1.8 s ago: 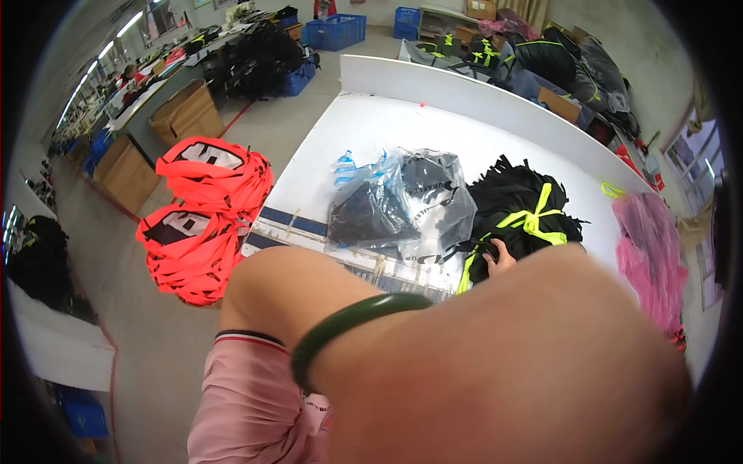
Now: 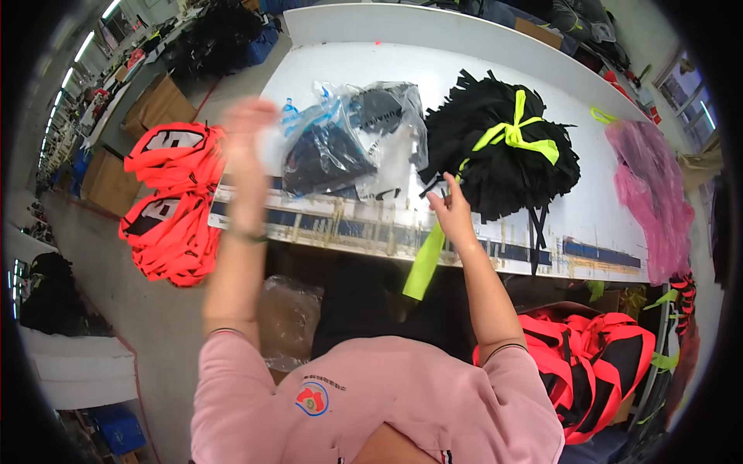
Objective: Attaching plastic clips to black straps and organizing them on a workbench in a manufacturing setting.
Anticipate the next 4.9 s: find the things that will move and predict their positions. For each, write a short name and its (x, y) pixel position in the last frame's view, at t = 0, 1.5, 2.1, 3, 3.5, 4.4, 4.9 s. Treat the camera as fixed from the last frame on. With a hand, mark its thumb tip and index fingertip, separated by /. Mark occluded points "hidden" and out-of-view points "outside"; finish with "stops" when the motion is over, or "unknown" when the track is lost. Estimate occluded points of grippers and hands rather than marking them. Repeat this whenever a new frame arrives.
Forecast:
clear bag of clips with blue print: (323, 151) (298, 185) (283, 185) (306, 202) (311, 206) (305, 204) (306, 200)
small black thread snips: (432, 186) (363, 188) hidden hidden (347, 199) hidden hidden
left hand: (261, 114)/(263, 106) (299, 212)/(280, 178) (301, 215)/(300, 222) (326, 238)/(331, 244) (329, 245)/(335, 252) (321, 232)/(328, 244) (322, 227)/(327, 244)
right hand: (430, 197)/(446, 176) (346, 197)/(352, 204) (299, 195)/(301, 184) (327, 222)/(329, 219) (340, 207)/(344, 208) (323, 205)/(328, 203) (338, 175)/(342, 178)

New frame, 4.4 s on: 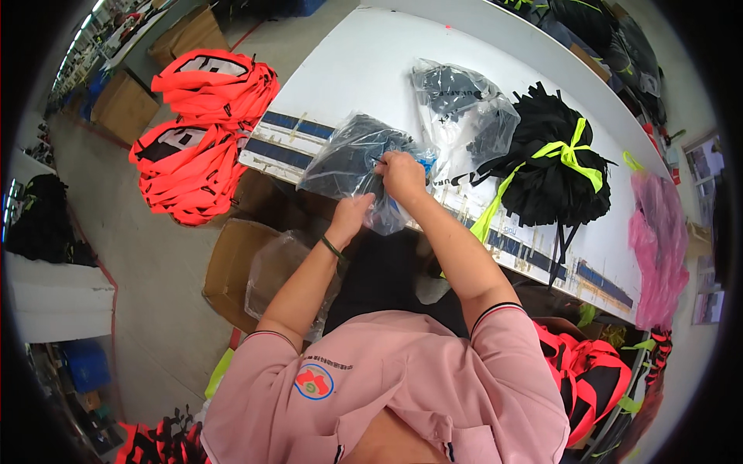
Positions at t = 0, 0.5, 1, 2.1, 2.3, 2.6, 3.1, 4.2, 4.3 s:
clear bag of clips with blue print: (360, 162) (363, 158) (383, 166) (415, 180) (421, 181) (407, 180) stops
small black thread snips: hidden hidden (460, 205) (462, 241) (458, 239) (451, 236) (437, 230) hidden hidden
left hand: (371, 195)/(374, 209) (374, 190)/(373, 209) (365, 207)/(349, 234) (399, 189)/(392, 194) (436, 210)/(440, 204) (436, 225)/(438, 210) (448, 206)/(444, 208) (447, 210)/(452, 201) (446, 213)/(451, 206)
right hand: (380, 168)/(385, 167) (401, 143)/(404, 147) (462, 163)/(461, 166) (474, 220)/(470, 220) (474, 214)/(469, 216) (469, 218)/(463, 219) (437, 230)/(444, 220) (449, 243)/(452, 228) (450, 243)/(453, 228)

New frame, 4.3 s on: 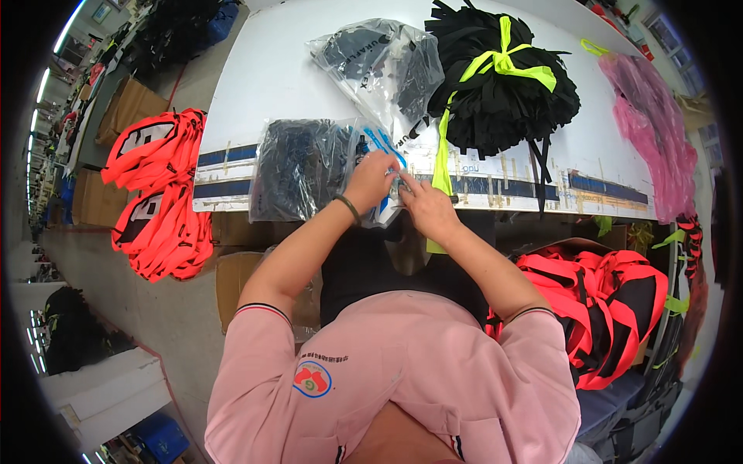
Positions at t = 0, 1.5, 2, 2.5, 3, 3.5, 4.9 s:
clear bag of clips with blue print: (319, 168) (323, 166) (258, 115) (276, 137) stops
clear bag of clips with black lettering: (377, 72) (377, 72) (377, 72) (377, 72) (356, 75) (360, 70) (363, 100)
left hand: (393, 178)/(395, 168) (309, 147)/(307, 137) (240, 73)/(243, 68) (345, 136)/(341, 109) (384, 137)/(358, 108) (365, 34)/(359, 44) (354, 52)/(349, 48)
right hand: (409, 206)/(405, 190) (369, 193)/(380, 176) (285, 168)/(286, 150) (425, 128)/(427, 126) (505, 115)/(523, 93) (370, 156)/(363, 123) (363, 194)/(358, 176)

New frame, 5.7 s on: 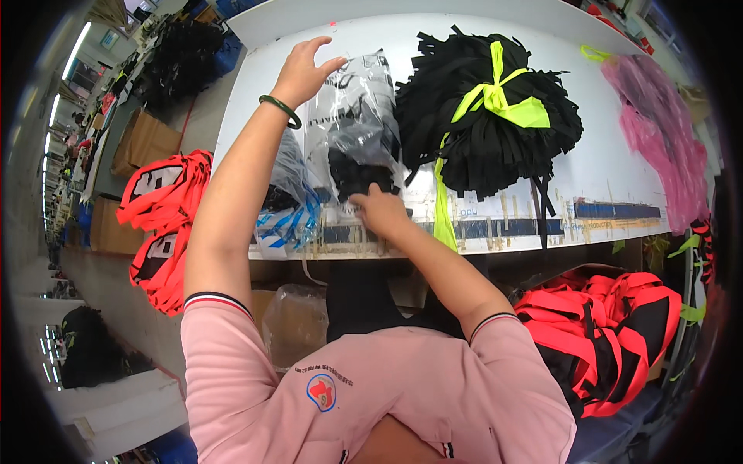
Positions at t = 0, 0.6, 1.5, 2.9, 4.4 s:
clear bag of clips with black lettering: (358, 130) (353, 139) (353, 139) (286, 45) (497, 164)
bundle of black straps tied with neon ribbon: (488, 110) (488, 110) (488, 110) (401, 100) (356, 122)
left hand: (340, 61)/(328, 43) (372, 268)/(374, 267) (379, 269)/(377, 260) outside (340, 234)/(339, 230)
right hand: (361, 215)/(355, 203) (447, 189)/(448, 191) (512, 155)/(513, 157) (415, 146)/(422, 124) (439, 229)/(439, 226)

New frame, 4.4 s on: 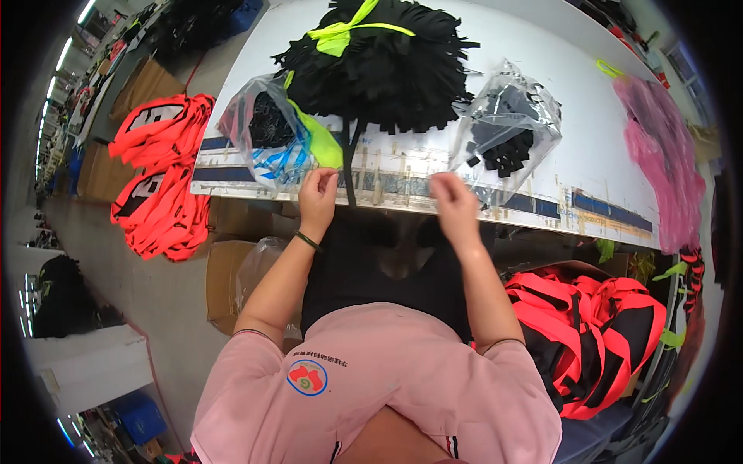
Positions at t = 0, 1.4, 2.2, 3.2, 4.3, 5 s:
single black strap: hidden (378, 237) (406, 229) (349, 238) (391, 213) (389, 237)
small black thread snips: hidden hidden (424, 209) (401, 237) (420, 222) (421, 231)
empty clear plastic bag: (262, 273) (262, 273) (278, 283) (282, 257) (287, 252) (287, 252)
left hand: (337, 177)/(336, 173) (344, 258)/(347, 255) (329, 272)/(324, 274) (322, 259)/(319, 260) (338, 173)/(337, 176) (382, 224)/(381, 223)
right hand: (442, 182)/(441, 180) (376, 215)/(381, 217) (392, 210)/(393, 211) (369, 235)/(364, 231) (388, 219)/(391, 222) (394, 229)/(395, 237)

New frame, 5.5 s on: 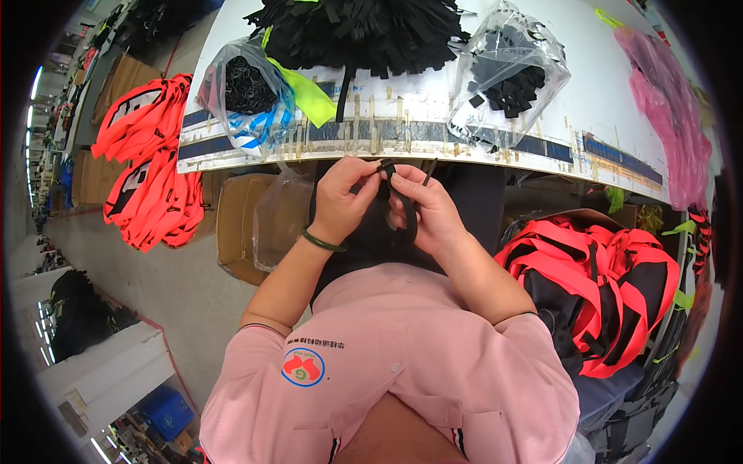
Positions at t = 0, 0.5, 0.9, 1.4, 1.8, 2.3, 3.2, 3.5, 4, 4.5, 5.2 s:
single black strap: (404, 209) (384, 185) (378, 181) (370, 156) (380, 166) (391, 196) (383, 211) (388, 193) (388, 192) (387, 196) (400, 194)
small black thread snips: (428, 175) (424, 180) (420, 185) (415, 190) (423, 183) (433, 177) hidden hidden hidden hidden (423, 196)
small black plastic slider clip: (385, 169) (382, 171) (357, 145) (381, 170) (387, 177) (390, 189) hidden hidden hidden hidden hidden
small black plastic buckle clip: hidden hidden hidden hidden hidden hidden hidden hidden hidden (480, 102) (403, 189)
left hand: (377, 177)/(377, 168) (373, 171)/(381, 174) (352, 153)/(350, 147) (375, 181)/(371, 172) (379, 193)/(378, 179) (378, 209)/(385, 202) (389, 196)/(397, 207) (391, 187)/(398, 200) (391, 184)/(401, 196) (390, 190)/(397, 202) (396, 191)/(396, 196)
right hand: (398, 178)/(393, 178) (390, 190)/(390, 182) (476, 269)/(480, 273) (384, 188)/(393, 193) (388, 188)/(394, 195) (400, 182)/(399, 182) (470, 117)/(469, 115) (469, 107)/(479, 101) (472, 104)/(483, 99) (477, 108)/(484, 105) (424, 191)/(412, 180)

